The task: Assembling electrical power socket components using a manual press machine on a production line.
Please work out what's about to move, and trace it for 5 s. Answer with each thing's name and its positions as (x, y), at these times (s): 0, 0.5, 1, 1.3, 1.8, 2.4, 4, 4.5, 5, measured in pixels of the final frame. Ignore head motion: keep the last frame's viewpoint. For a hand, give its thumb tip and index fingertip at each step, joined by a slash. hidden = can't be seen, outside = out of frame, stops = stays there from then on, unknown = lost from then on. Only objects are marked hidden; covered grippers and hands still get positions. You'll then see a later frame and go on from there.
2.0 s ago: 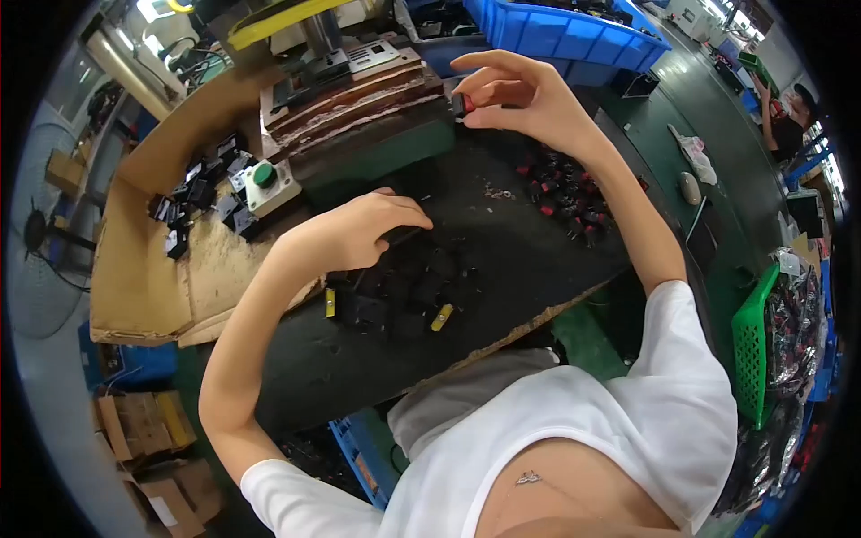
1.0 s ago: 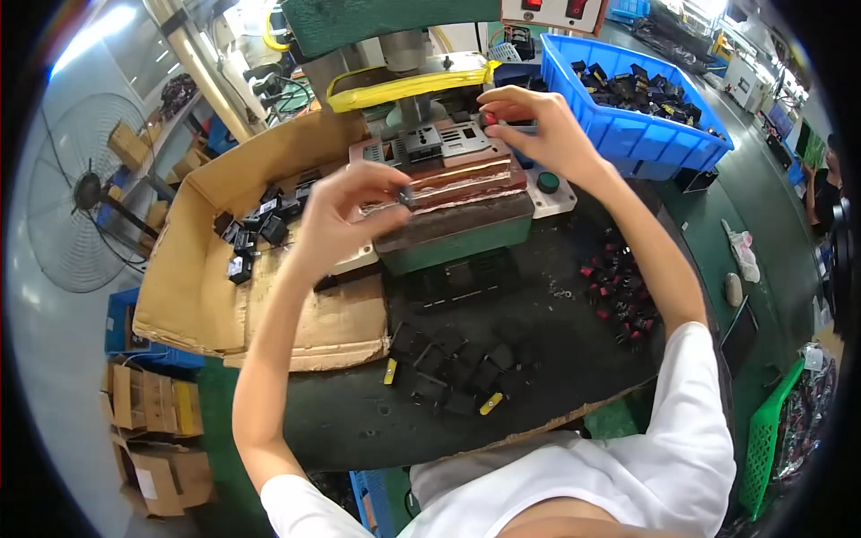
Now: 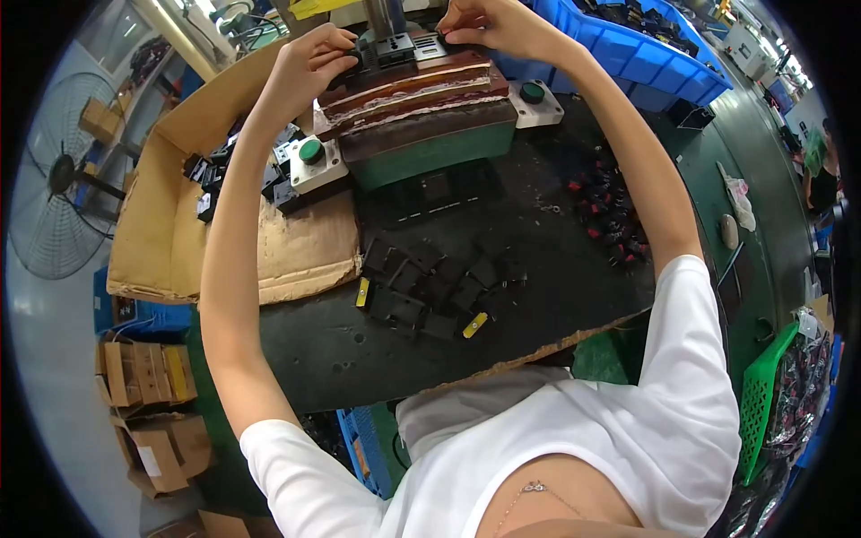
left hand: (347, 57)/(346, 48) (355, 60)/(351, 50) (294, 111)/(279, 91) (310, 144)/(297, 131) (311, 150)/(301, 134) (66, 101)/outside unknown
right hand: (451, 36)/(452, 29) (455, 37)/(455, 31) (539, 88)/(541, 82) (537, 99)/(538, 92) (535, 99)/(539, 92) (669, 44)/(610, 35) unknown

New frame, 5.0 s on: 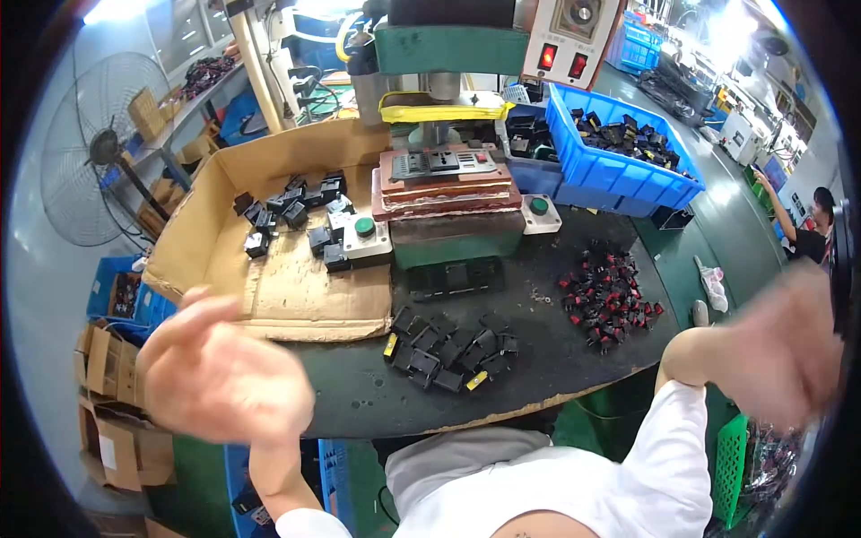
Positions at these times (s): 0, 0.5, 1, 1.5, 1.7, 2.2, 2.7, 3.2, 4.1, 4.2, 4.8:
black socket faceplate: (443, 163) (430, 162) (416, 222) (440, 272) (435, 275) (428, 276) (430, 275) (435, 264) (378, 281) (285, 271) hidden
red rocker switch: (482, 156) (485, 186) (488, 219) (491, 252) (488, 252) (485, 253) (488, 269) (494, 256) (445, 268) (340, 234) hidden
left hand: (205, 404)/(180, 331) (332, 245)/(332, 227) (376, 249)/(368, 229) (398, 279)/(388, 253) (388, 284)/(382, 258) (384, 283)/(377, 258) (328, 282)/(382, 272) (367, 277)/(398, 289) (406, 293)/(418, 290) (328, 295)/(346, 285) (337, 271)/(335, 241)
right hand: (812, 394)/(812, 374) (438, 177)/(435, 145) (434, 246)/(408, 209) (485, 272)/(488, 241) (485, 275)/(488, 244) (485, 276)/(485, 244) (494, 254)/(486, 268) (502, 241)/(491, 244) (500, 251)/(463, 255) (484, 271)/(465, 259) (477, 294)/(473, 282)

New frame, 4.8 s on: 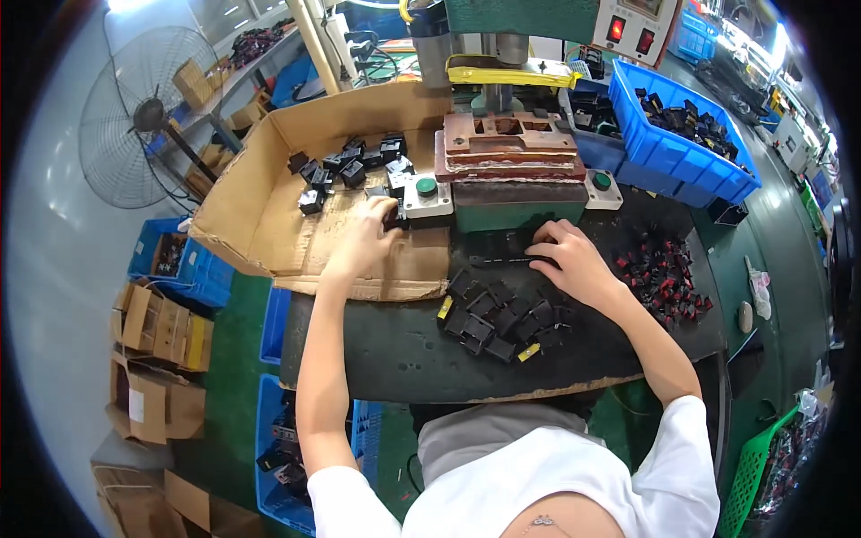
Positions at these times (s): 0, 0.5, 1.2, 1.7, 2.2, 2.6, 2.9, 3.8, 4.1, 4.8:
black socket faceplate: (511, 249) (514, 246) (488, 130) (513, 129) stops
black square socket insert: (391, 217) (331, 173) (335, 169) (354, 177) (479, 125) (497, 121) (494, 121) (503, 123) stops
red rocker switch: hidden hidden hidden hidden hidden hidden hidden (637, 230) (630, 214) (634, 197)
left hand: (396, 229)/(396, 199) (313, 177)/(318, 165) (327, 180)/(330, 163) (347, 186)/(343, 170) (471, 140)/(465, 106) (499, 126)/(496, 107) (494, 126)/(493, 107) (493, 130)/(496, 114) (569, 329)/(571, 293) (514, 193)/(519, 169)
right hand: (537, 266)/(535, 253) (541, 241)/(537, 231) (522, 142)/(511, 131) (583, 156)/(581, 143) (623, 201)/(624, 199) (630, 197)/(631, 199) (630, 197)/(632, 197) (632, 242)/(636, 233) (628, 224)/(627, 217) (644, 190)/(630, 191)

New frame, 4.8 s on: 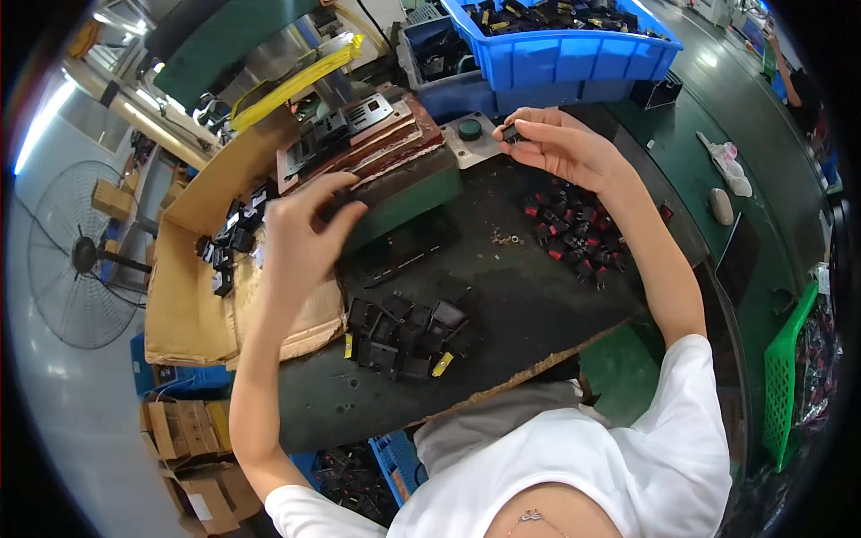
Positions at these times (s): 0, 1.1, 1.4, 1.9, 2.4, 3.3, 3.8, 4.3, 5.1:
small black plastic module: (336, 204) (307, 137) (310, 139) stops
red rocker switch: (511, 133) (500, 151) (499, 152) (469, 165) (403, 94) (386, 93) (384, 98) stops
left hand: (356, 206)/(349, 178) (307, 150)/(298, 127) (310, 148)/(300, 129) (318, 148)/(302, 142) (282, 224)/(275, 222) (294, 252)/(288, 234) stops
right hand: (519, 120)/(504, 127) (504, 142)/(501, 145) (502, 143)/(499, 146) (476, 167)/(479, 160) (416, 107)/(417, 89) (391, 95)/(390, 88) (387, 88)/(382, 81) (483, 139)/(503, 132) (490, 132)/(503, 128)

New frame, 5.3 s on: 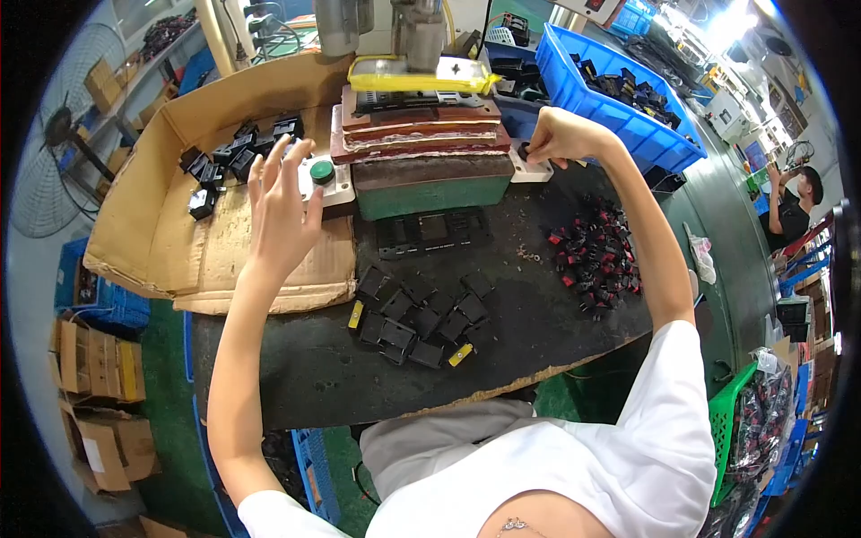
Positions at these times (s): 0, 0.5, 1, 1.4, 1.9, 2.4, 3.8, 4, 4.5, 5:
black socket faceplate: (417, 101) (417, 101) (410, 92) (392, 164) (434, 225) (410, 227) (411, 201) (415, 206) (413, 203) (398, 224)
black square socket insert: (420, 91) (420, 91) (424, 128) (427, 162) (432, 211) (412, 213) (407, 195) (414, 200) (412, 196) (397, 218)
small black plastic module: (386, 94) (386, 94) (381, 134) (378, 171) (375, 223) (352, 227) (357, 190) (364, 197) (368, 189) (345, 209)
red rocker switch: (465, 91) (465, 91) (474, 124) (481, 154) (490, 196) (470, 202) (468, 202) (471, 204) (465, 209) (456, 235)
left hand: (312, 189)/(310, 145) (309, 185)/(289, 124) (325, 191)/(313, 134) (378, 207)/(377, 192) (358, 232)/(367, 217) (343, 234)/(358, 216) (360, 213)/(361, 227) (359, 209)/(363, 238) (364, 215)/(379, 254) (402, 240)/(411, 267)
right hand: (534, 160)/(544, 161) (499, 124)/(502, 120) (415, 105)/(409, 76) (426, 194)/(402, 145) (485, 221)/(492, 178) (473, 228)/(480, 185) (484, 198)/(474, 179) (483, 185)/(470, 195) (478, 190)/(472, 203) (471, 220)/(470, 215)

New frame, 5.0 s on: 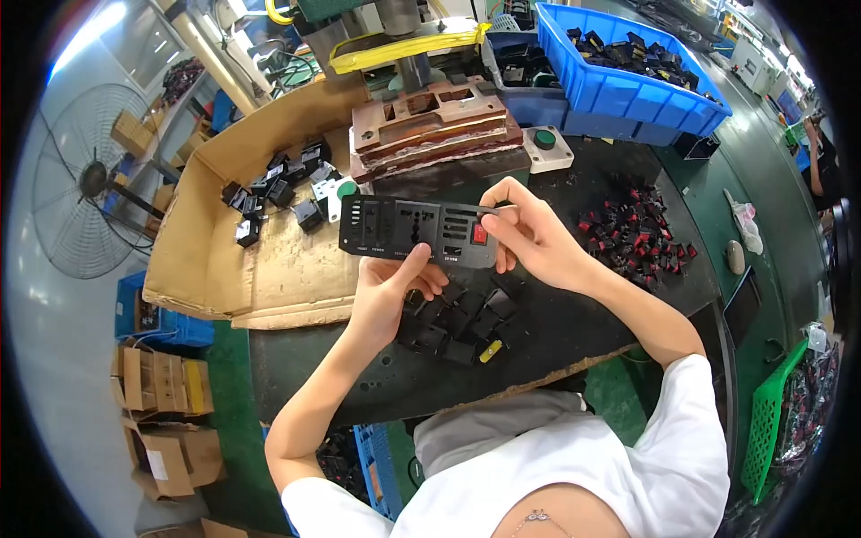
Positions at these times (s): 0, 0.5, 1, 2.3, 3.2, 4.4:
black socket faceplate: (420, 231) (335, 211) (189, 400) hidden hidden hidden
black square socket insert: (416, 226) (339, 206) hidden hidden hidden hidden
small black plastic module: (370, 223) (280, 220) hidden hidden hidden hidden
red rocker switch: (479, 234) (416, 190) hidden hidden hidden hidden
black socket faceplate: (435, 240) (435, 240) (454, 234) (414, 134) (426, 105) (426, 105)
black square socket insert: hidden hidden hidden (251, 195) (272, 204) (409, 101)
left hand: (424, 246)/(437, 269) (357, 229)/(372, 240) (213, 405)/(212, 382) (248, 194)/(246, 182) (278, 200)/(268, 184) (411, 104)/(408, 84)
right hand: (485, 219)/(485, 214) (506, 192)/(497, 188) (482, 253)/(473, 232) (478, 142)/(439, 127) (577, 117)/(552, 136) (593, 149)/(582, 147)

